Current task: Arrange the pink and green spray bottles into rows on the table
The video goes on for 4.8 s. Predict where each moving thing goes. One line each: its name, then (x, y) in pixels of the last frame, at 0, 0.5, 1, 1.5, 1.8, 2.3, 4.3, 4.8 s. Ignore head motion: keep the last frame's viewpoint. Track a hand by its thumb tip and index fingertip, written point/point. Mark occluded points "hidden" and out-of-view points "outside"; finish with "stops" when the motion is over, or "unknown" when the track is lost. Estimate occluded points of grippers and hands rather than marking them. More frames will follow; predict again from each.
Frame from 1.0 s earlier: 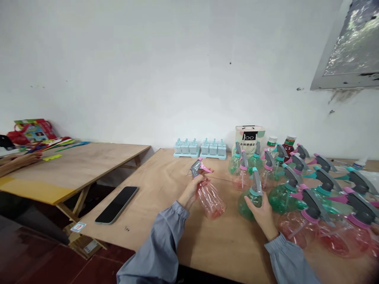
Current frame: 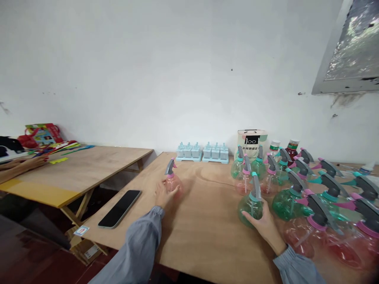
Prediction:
pink spray bottle: (172, 182) (174, 172) (176, 160) stops
green spray bottle: (251, 206) (239, 207) (223, 205) (211, 216) (216, 223) (220, 227) (164, 170) (165, 168)
pink spray bottle: (244, 181) (244, 181) (244, 181) (244, 181) (244, 181) (244, 181) (244, 184) (241, 188)
right hand: (243, 210)/(254, 197) (233, 223)/(243, 200) (219, 222)/(226, 198) (249, 188)/(253, 182) (249, 190)/(251, 185) (248, 189)/(250, 185) (235, 193)/(252, 182) (232, 197)/(247, 188)

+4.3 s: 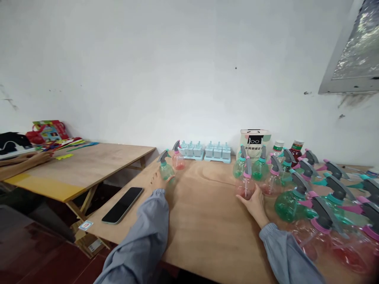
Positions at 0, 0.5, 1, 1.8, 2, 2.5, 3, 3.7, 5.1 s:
pink spray bottle: (246, 185) (243, 188) (243, 189) (219, 201) (212, 198) (203, 208) (206, 209) (207, 211) (157, 182)
green spray bottle: (239, 166) (239, 166) (239, 166) (239, 166) (239, 166) (239, 166) (238, 170) (242, 189) (242, 193)
left hand: (172, 176)/(158, 168) (176, 171)/(162, 164) (176, 171)/(163, 164) (225, 200)/(218, 176) (219, 197)/(216, 178) (206, 191)/(213, 183) (209, 191)/(212, 185) (211, 193)/(214, 186) (160, 168)/(158, 166)
right hand: (237, 193)/(254, 183) (234, 197)/(249, 189) (234, 198)/(250, 185) (214, 218)/(223, 194) (217, 210)/(224, 189) (234, 172)/(248, 168) (235, 176)/(246, 172) (240, 200)/(253, 191) (237, 203)/(253, 194)

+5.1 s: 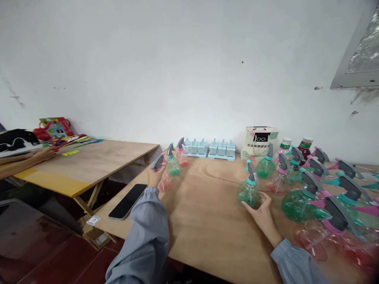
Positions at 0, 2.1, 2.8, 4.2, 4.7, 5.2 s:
green spray bottle: (249, 192) (221, 218) (220, 212) (222, 209) (224, 206) (170, 194)
pink spray bottle: (318, 237) (308, 239) (251, 191) hidden hidden (251, 191)
left hand: (165, 164)/(163, 163) (221, 197)/(231, 187) (207, 185)/(227, 183) (218, 188)/(220, 184) (219, 186)/(221, 182) (175, 181)/(170, 176)
right hand: (244, 201)/(260, 193) (301, 246)/(316, 237) (244, 198)/(258, 182) unknown

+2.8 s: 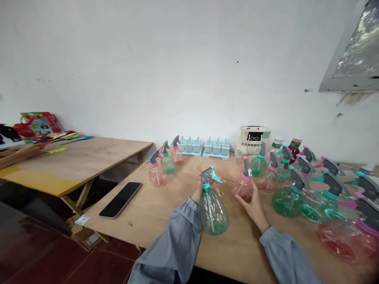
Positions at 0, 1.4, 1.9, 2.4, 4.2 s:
green spray bottle: (213, 208) (215, 206) (217, 203) (164, 192) (144, 188)
pink spray bottle: (244, 188) hidden hidden (244, 188) (220, 188)
left hand: (200, 182)/(221, 181) (211, 186)/(214, 181) (213, 184)/(215, 180) (168, 178)/(164, 174) (210, 169)/(210, 170)

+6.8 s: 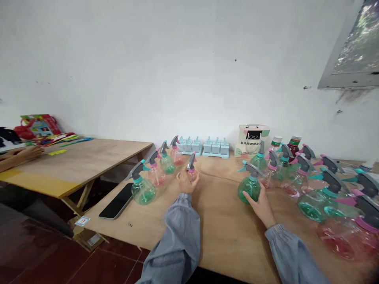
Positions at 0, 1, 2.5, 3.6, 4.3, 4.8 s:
pink spray bottle: (189, 176) (190, 155) (192, 152) stops
green spray bottle: (249, 187) (247, 187) (219, 201) hidden (218, 200) (191, 175)
pink spray bottle: (269, 175) (269, 175) (263, 178) (255, 184) stops
left hand: (198, 172)/(190, 166) (198, 152)/(193, 149) (220, 180)/(220, 174) unknown
right hand: (245, 191)/(257, 181) (242, 193)/(254, 181) (251, 182)/(272, 176) (246, 189)/(263, 182) stops

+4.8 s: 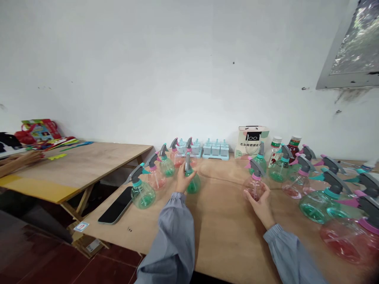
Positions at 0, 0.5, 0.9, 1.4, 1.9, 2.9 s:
green spray bottle: (191, 178) (184, 167) stops
pink spray bottle: (255, 185) (253, 186) (250, 189) (232, 196) (220, 197) (218, 209)
green spray bottle: (259, 161) (259, 161) (259, 161) (259, 161) (259, 163) (257, 186)
left hand: (195, 171)/(190, 165) (190, 168)/(177, 161) (190, 164)/(180, 161) (236, 188)/(225, 171) (222, 182)/(222, 179) (220, 188)/(224, 186)
right hand: (246, 191)/(262, 183) (245, 192)/(260, 182) (243, 193)/(257, 184) (227, 200)/(238, 188) (252, 167)/(268, 167) (250, 192)/(266, 186)

